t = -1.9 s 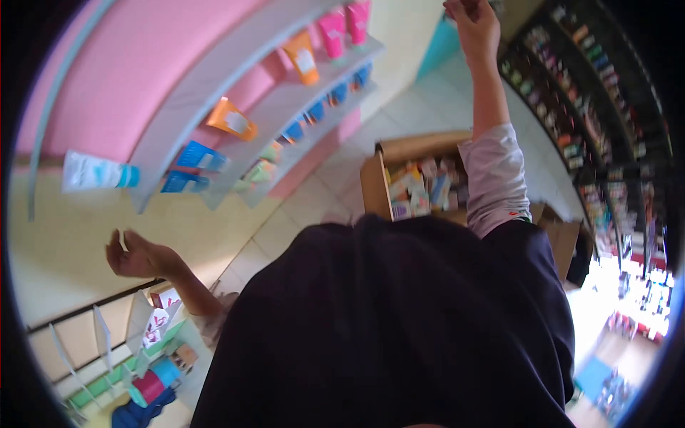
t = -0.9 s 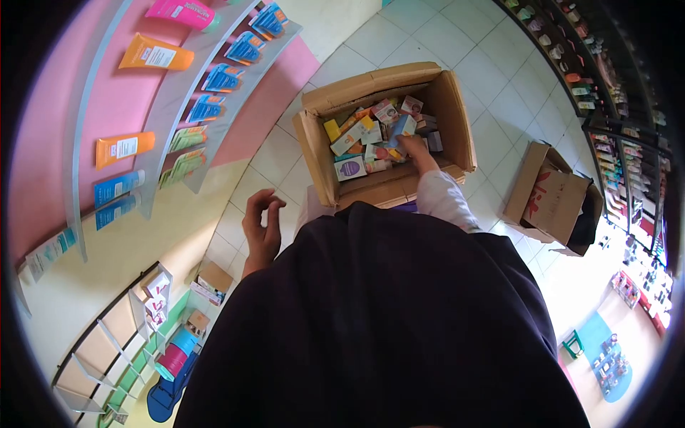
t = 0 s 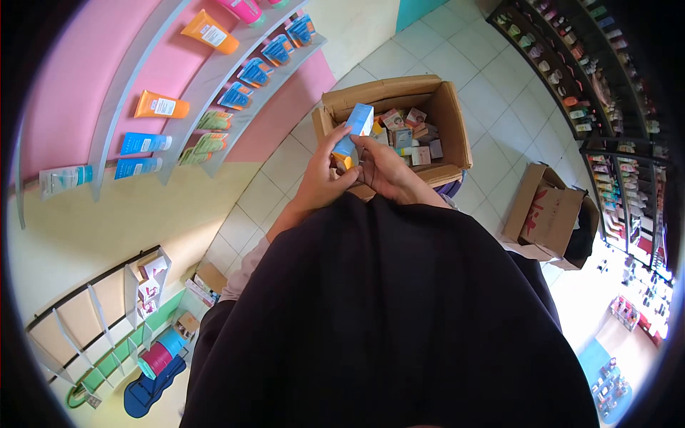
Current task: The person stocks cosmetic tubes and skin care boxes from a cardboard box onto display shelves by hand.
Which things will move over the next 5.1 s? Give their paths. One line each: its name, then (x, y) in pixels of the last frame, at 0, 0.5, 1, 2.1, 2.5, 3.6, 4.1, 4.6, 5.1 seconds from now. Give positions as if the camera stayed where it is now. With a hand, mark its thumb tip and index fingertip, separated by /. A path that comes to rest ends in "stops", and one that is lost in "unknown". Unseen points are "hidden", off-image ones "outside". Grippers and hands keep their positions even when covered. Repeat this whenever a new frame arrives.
white, blue and orange sunscreen box: (353, 135) (334, 161) (310, 176) (321, 229) (326, 224) (329, 220) (327, 217) (331, 210) (329, 205)
left hand: (354, 167)/(348, 130) (329, 159)/(323, 129) (323, 172)/(315, 144) (329, 208)/(346, 170) (337, 205)/(352, 169) (338, 201)/(359, 169) (340, 203)/(358, 163) (340, 200)/(359, 157) (335, 188)/(353, 150)
right hand: (357, 137)/(344, 142) (351, 177)/(354, 130) (323, 207)/(334, 160) (346, 195)/(332, 180) (354, 197)/(335, 182) (355, 204)/(338, 177) (353, 198)/(345, 182) (350, 183)/(347, 176) (350, 185)/(334, 163)

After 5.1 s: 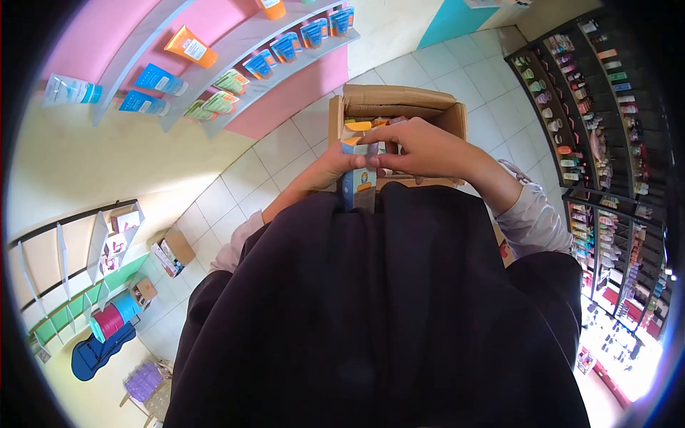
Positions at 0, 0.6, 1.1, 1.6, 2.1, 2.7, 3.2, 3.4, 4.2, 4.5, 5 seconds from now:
white, blue and orange sunscreen box: (360, 174) (365, 174) (360, 175) (359, 183) (359, 187) (333, 170) (308, 180) (303, 189) (100, 48) (108, 31) (104, 44)
white, blue and orange sunscreen box: hidden hidden hidden hidden hidden (366, 136) (366, 136) (365, 136) (401, 130) (412, 118) (356, 79)
left hand: (367, 162)/(380, 137) (376, 167)/(393, 146) (371, 170)/(385, 144) (365, 170)/(380, 144) (325, 143)/(381, 147) (300, 143)/(341, 152) (288, 169)/(311, 165) (293, 193)/(302, 182) (134, 31)/(115, 32) (135, 19)/(118, 20) (127, 51)/(115, 43)
right hand: (378, 163)/(365, 141) (385, 185)/(384, 177) (379, 183)/(372, 176) (372, 136)/(362, 123) (365, 151)/(359, 145) (389, 153)/(388, 135) (375, 143)/(388, 136) (366, 135)/(376, 132) (405, 131)/(415, 126) (420, 122)/(431, 115) (375, 83)/(385, 72)

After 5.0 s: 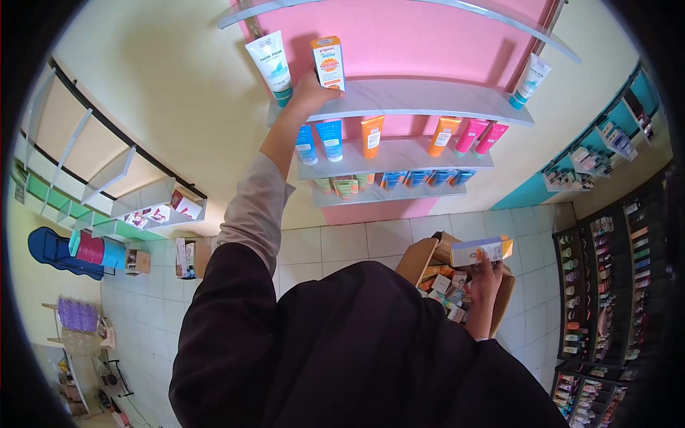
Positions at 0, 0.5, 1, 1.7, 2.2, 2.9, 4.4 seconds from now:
white, blue and orange sunscreen box: (481, 250) (481, 243) (475, 236) (442, 223) (433, 215) (431, 219) (399, 250)
left hand: (343, 97)/(332, 75) (342, 94)/(325, 67) (333, 100)/(303, 69) (429, 256)/(426, 214) (421, 240)/(414, 197) (426, 258)/(428, 201) (406, 256)/(405, 227)
right hand: (486, 255)/(492, 248) (486, 248)/(494, 239) (479, 240)/(494, 223) (445, 237)/(479, 194) (469, 223)/(474, 207) (455, 215)/(453, 200) (411, 244)/(412, 232)

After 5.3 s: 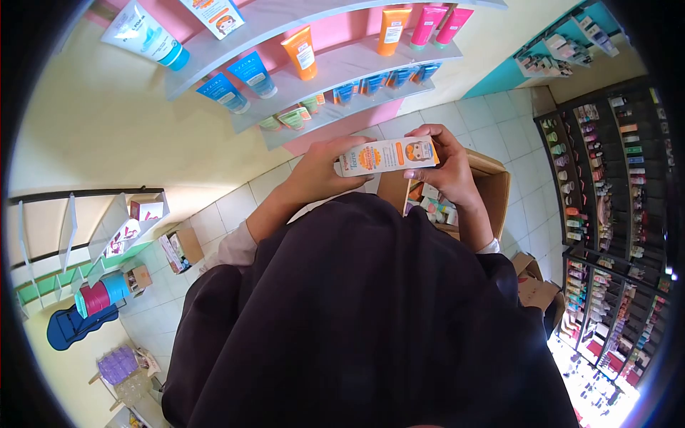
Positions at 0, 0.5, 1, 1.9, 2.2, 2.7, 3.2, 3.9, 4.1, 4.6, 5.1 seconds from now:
white, blue and orange sunscreen box: (389, 156) (380, 133) (343, 118) outside stops
small pink and white box: hidden hidden hidden hidden hidden hidden (475, 180) (448, 178) (444, 177) (405, 214) (394, 233)
left hand: (366, 178)/(372, 143) (375, 156)/(351, 109) (350, 134)/(343, 54) (269, 142)/(244, 98) (277, 147)/(252, 103) (301, 152)/(280, 103) (340, 162)/(342, 135) (407, 223)/(409, 213) (414, 223)/(415, 214) (431, 216)/(425, 193) (417, 210)/(412, 209)
right hand: (405, 175)/(414, 134) (397, 149)/(423, 103) (368, 166)/(368, 117) outside outside outside (523, 84)/(520, 96) (446, 184)/(459, 177) (442, 181)/(457, 174) (430, 208)/(429, 198) (457, 186)/(462, 185)

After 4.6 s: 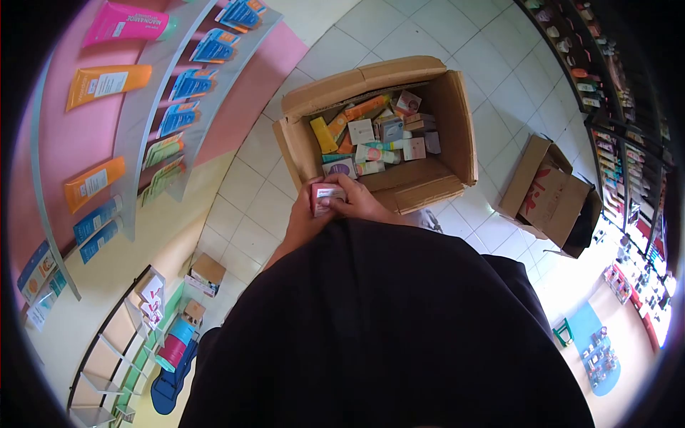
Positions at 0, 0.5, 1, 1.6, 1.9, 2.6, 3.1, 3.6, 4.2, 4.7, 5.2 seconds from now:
small pink and white box: (325, 198) (324, 223) (318, 227) (298, 228) (286, 221) (39, 283) (26, 247) (28, 231) stops
small pink and white box: (408, 103) (403, 105) (402, 104) (358, 131) (359, 134) hidden hidden hidden hidden hidden hidden
small pale pink and white box: (361, 131) (361, 131) (361, 131) hidden hidden hidden (23, 213) (23, 213) (28, 196) hidden hidden
left hand: (337, 208)/(319, 179) (314, 212)/(314, 206) (320, 231)/(308, 214) (287, 224)/(287, 214) (277, 227)/(269, 212) (46, 302)/(34, 300) unknown
right hand: (327, 203)/(327, 183) (397, 109)/(406, 102) (400, 103)/(409, 97) (364, 143)/(363, 121) (363, 151)/(367, 126) unknown

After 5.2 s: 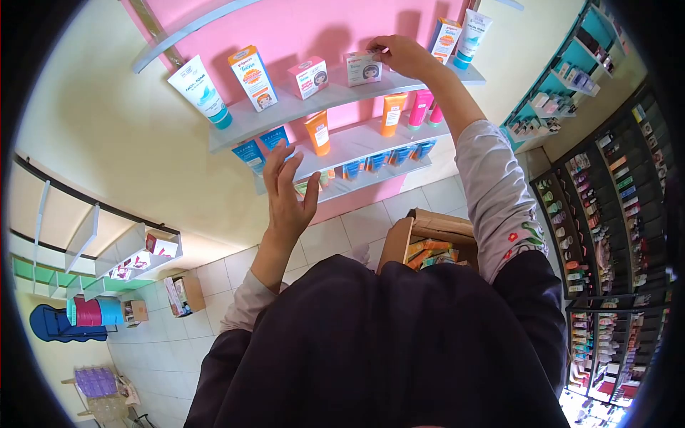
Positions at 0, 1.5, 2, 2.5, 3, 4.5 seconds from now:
small pale pink and white box: (363, 67) hidden (313, 45) hidden hidden hidden
teal and yellow striped tube: hidden hidden (433, 259) (433, 259) (433, 259) (379, 260)
white tube with pink and green print: (429, 273) (429, 273) (429, 273) (429, 273) (429, 273) (437, 256)
left hand: (317, 173)/(301, 153) (353, 210)/(349, 190) (378, 316)/(374, 321) (379, 311)/(375, 306) (387, 294)/(384, 289) (417, 267)/(409, 263)
right hand: (376, 55)/(369, 46) (444, 90)/(450, 95) (464, 266)/(462, 261) (444, 265)/(442, 261) (431, 276)/(432, 271) (436, 251)/(433, 249)

